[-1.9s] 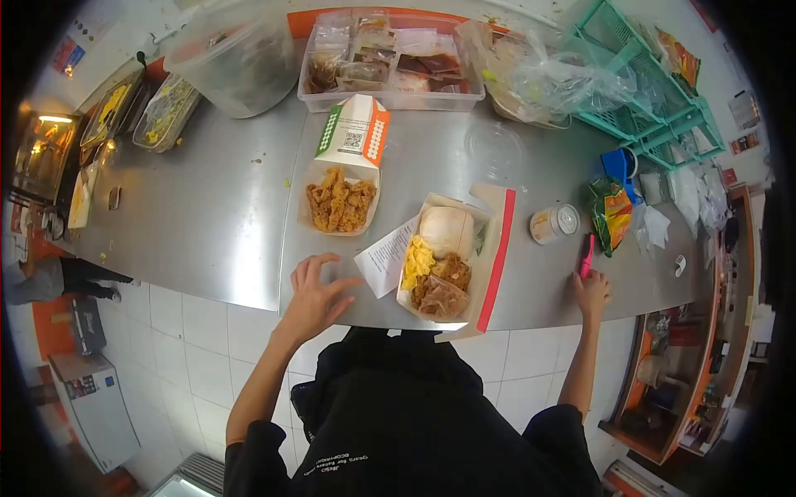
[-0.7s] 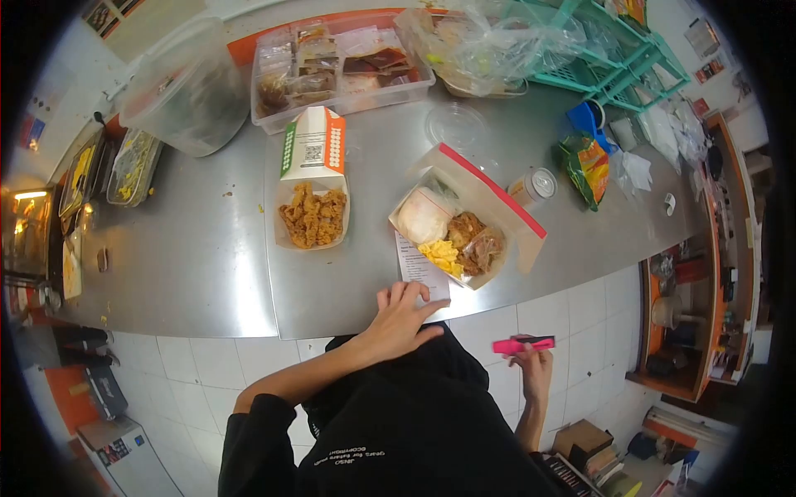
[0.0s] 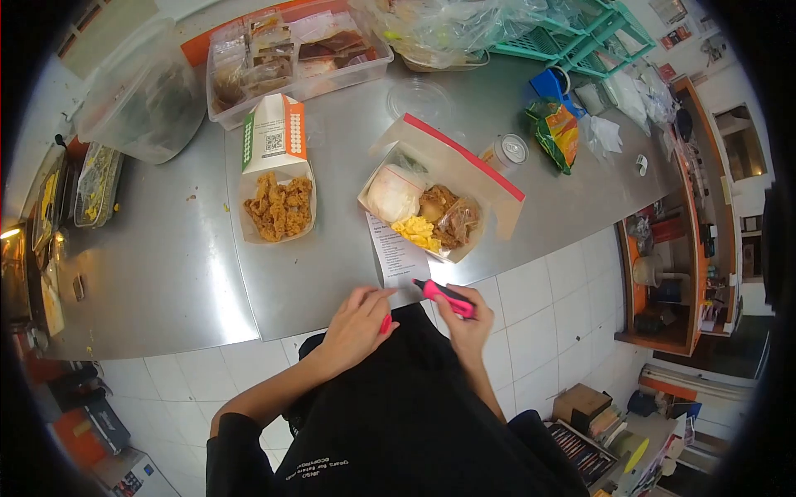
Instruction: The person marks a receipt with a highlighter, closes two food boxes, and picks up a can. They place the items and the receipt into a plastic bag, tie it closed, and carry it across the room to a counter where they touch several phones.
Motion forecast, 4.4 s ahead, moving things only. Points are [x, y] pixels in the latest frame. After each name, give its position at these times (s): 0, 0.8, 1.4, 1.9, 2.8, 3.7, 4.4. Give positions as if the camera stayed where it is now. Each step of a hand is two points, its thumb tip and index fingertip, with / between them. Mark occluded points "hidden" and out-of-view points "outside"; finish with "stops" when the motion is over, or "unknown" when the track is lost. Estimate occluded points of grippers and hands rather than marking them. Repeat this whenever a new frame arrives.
pink highlighter: [446, 298] [415, 292] [410, 279] [403, 274] [405, 268] [413, 259] [413, 274]
right hand: [438, 300]/[446, 289] [408, 286]/[417, 285] [406, 278]/[416, 276] [401, 275]/[412, 273] [404, 266]/[414, 265] [413, 257]/[421, 256] [416, 269]/[422, 269]

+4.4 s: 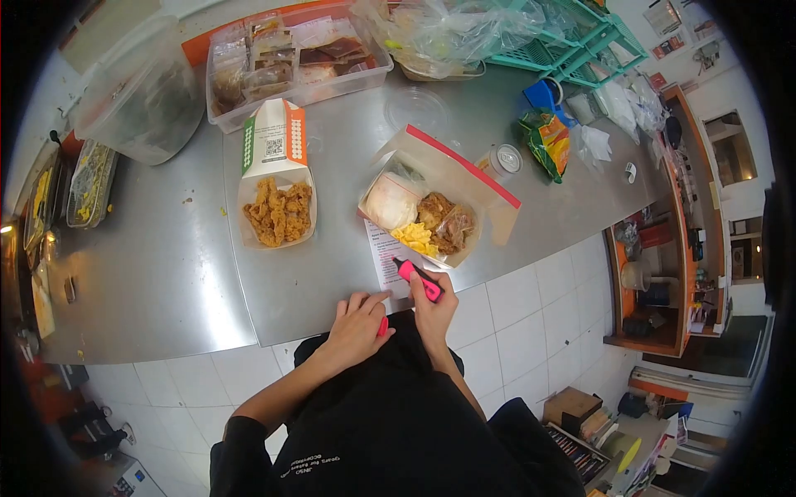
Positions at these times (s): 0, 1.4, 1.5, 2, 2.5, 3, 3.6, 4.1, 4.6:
pink highlighter: [419, 280] [502, 238] [504, 224] [493, 224] stops
white order receipt: [389, 260] [415, 272] stops
red meal box: [430, 206] [430, 211] [425, 212] [417, 215] [413, 214] [414, 214] [416, 209] [416, 210] [420, 215]
left hand: [389, 333]/[383, 314] [385, 170]/[374, 167] [374, 173]/[365, 175] [366, 210]/[364, 203] [380, 201]/[364, 191] [380, 249]/[397, 217] [389, 224]/[405, 204] [388, 233]/[402, 210] [246, 147]/[228, 145]
right hand: [415, 275]/[420, 275] [489, 247]/[500, 227] [493, 232]/[497, 219] [475, 227]/[474, 220] [474, 215]/[473, 218] [447, 255]/[444, 219] [462, 235]/[452, 208] [456, 246]/[448, 216] [326, 147]/[330, 113]

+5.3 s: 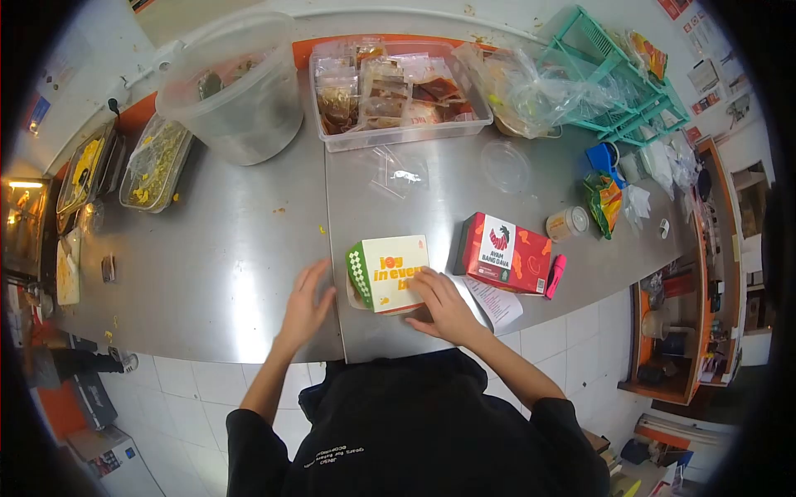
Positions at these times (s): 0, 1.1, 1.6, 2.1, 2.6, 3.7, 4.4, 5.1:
white order receipt: [496, 303] [496, 303] [562, 287] [588, 252] [540, 290] [600, 254] [599, 260] [635, 260]
red meal box: [504, 255] [504, 255] [504, 255] [504, 255] [504, 255] [589, 233] [588, 245] [628, 245]
cream 'joy in every bite' box: [389, 273] [408, 286] [463, 213] [525, 229] [521, 251] [597, 226] [603, 237] [636, 238]
clear can with silver lid: [567, 222] [567, 222] [567, 222] [567, 222] [567, 222] [638, 304] [655, 252] [669, 242]
left hand: [334, 291]/[331, 264] [395, 291]/[375, 256] [452, 230]/[436, 211] [527, 255]/[508, 235] [526, 259]/[500, 235] [600, 227]/[585, 225] [607, 237]/[589, 236] [642, 239]/[625, 235]
right hand: [416, 317]/[413, 286] [442, 335]/[472, 281] [589, 308]/[597, 306] [600, 251]/[610, 244] [525, 320]/[529, 304] [639, 309]/[644, 295] [657, 259]/[655, 243] [667, 249]/[668, 234]

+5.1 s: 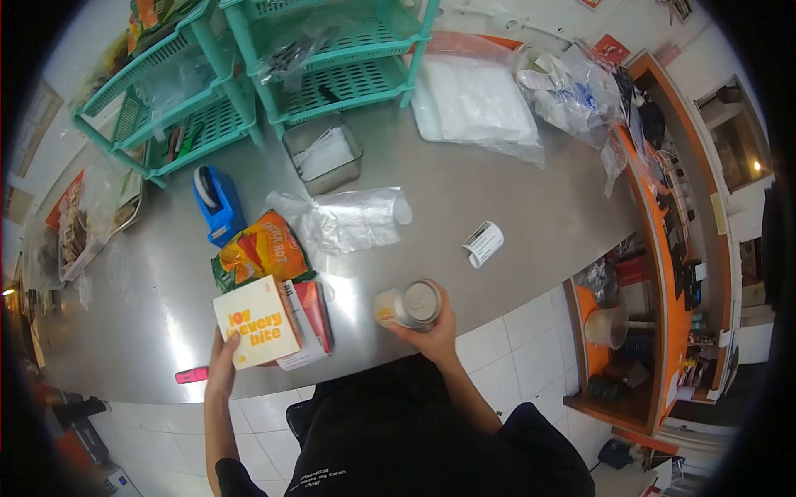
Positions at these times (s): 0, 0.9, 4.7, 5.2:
white order receipt: [303, 348] [528, 203] hidden hidden
red meal box: [305, 317] [470, 217] stops
cream 'joy in every bite' box: [257, 322] [457, 233] [457, 233] hidden
clear can with silver lid: [409, 306] [536, 191] stops
clear plastic carrier bag: hidden [531, 87] hidden [646, 312]
left hand: [235, 334]/[233, 318] [527, 122]/[526, 118] unknown
right hand: [392, 326]/[420, 283] [571, 144]/[569, 118] unknown

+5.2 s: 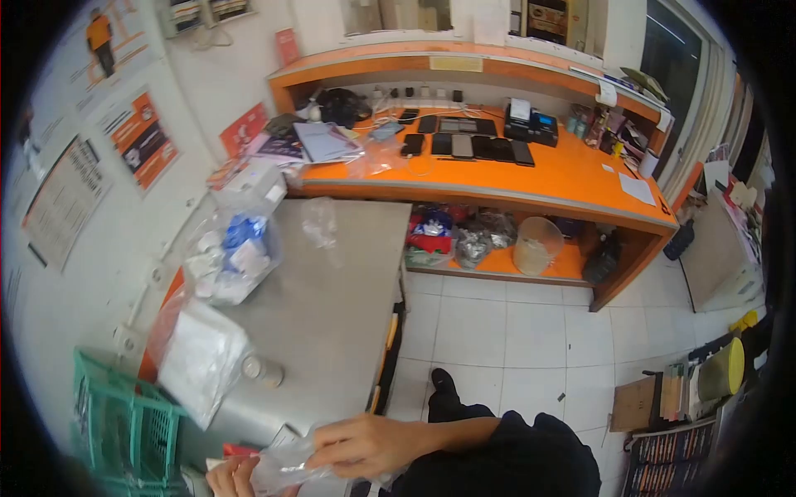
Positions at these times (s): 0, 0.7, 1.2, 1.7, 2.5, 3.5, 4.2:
clear plastic carrier bag: [289, 466] [474, 210] [426, 164] [415, 158] [423, 155] [438, 146] [430, 156]
left hand: [292, 483]/[255, 458] [438, 209]/[437, 209] [421, 165]/[420, 168] [405, 157]/[406, 161] [415, 150]/[408, 155] [462, 134]/[469, 127] [448, 136]/[449, 129]
right hand: [343, 471]/[313, 459] [506, 191]/[496, 173] [418, 136]/[420, 132] [418, 139]/[417, 140] [479, 130]/[475, 121] [593, 97]/[592, 93] [599, 117]/[600, 117]

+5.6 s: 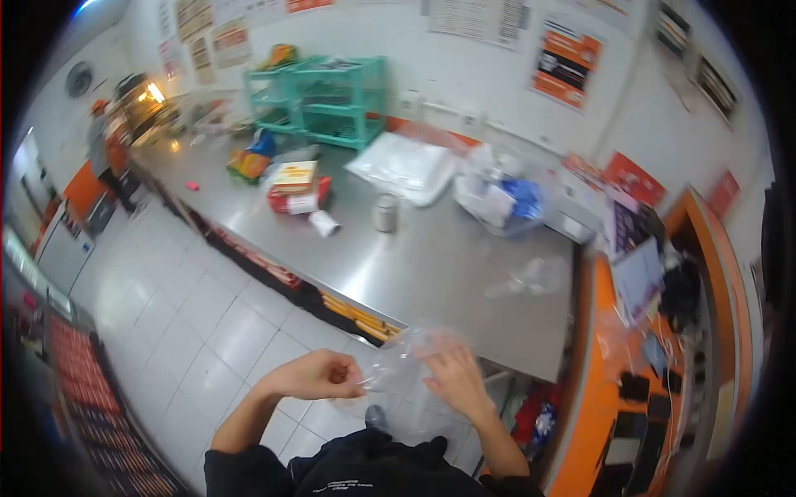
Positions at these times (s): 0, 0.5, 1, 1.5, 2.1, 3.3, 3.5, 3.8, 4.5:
white order receipt: [302, 204] [302, 204] [302, 204] [302, 204] [302, 204] [302, 204] [312, 208] [295, 182] [229, 254]
red meal box: [300, 196] [300, 196] [300, 196] [300, 196] [300, 196] [300, 196] [294, 195] [295, 164] [248, 230]
cream 'joy in every bite' box: [295, 175] [295, 175] [295, 175] [295, 175] [295, 175] [295, 175] [304, 178] [295, 150] [249, 218]
clear plastic carrier bag: [413, 379] [180, 209] [232, 139] [229, 155] [236, 179] [245, 183] stops
left hand: [359, 387]/[361, 373] [196, 220]/[189, 201] [200, 150]/[201, 143] [209, 173]/[208, 170] [232, 193]/[231, 200] [252, 189]/[261, 185] [284, 167]/[284, 183] [281, 142]/[281, 155] [244, 176]/[248, 177]
right hand: [430, 377]/[423, 354] [287, 198]/[287, 169] [298, 168]/[303, 143] [255, 164]/[262, 149] [266, 173]/[258, 167] [289, 170]/[301, 167] [321, 172]/[331, 181] [298, 147]/[313, 152] [251, 226]/[258, 233]

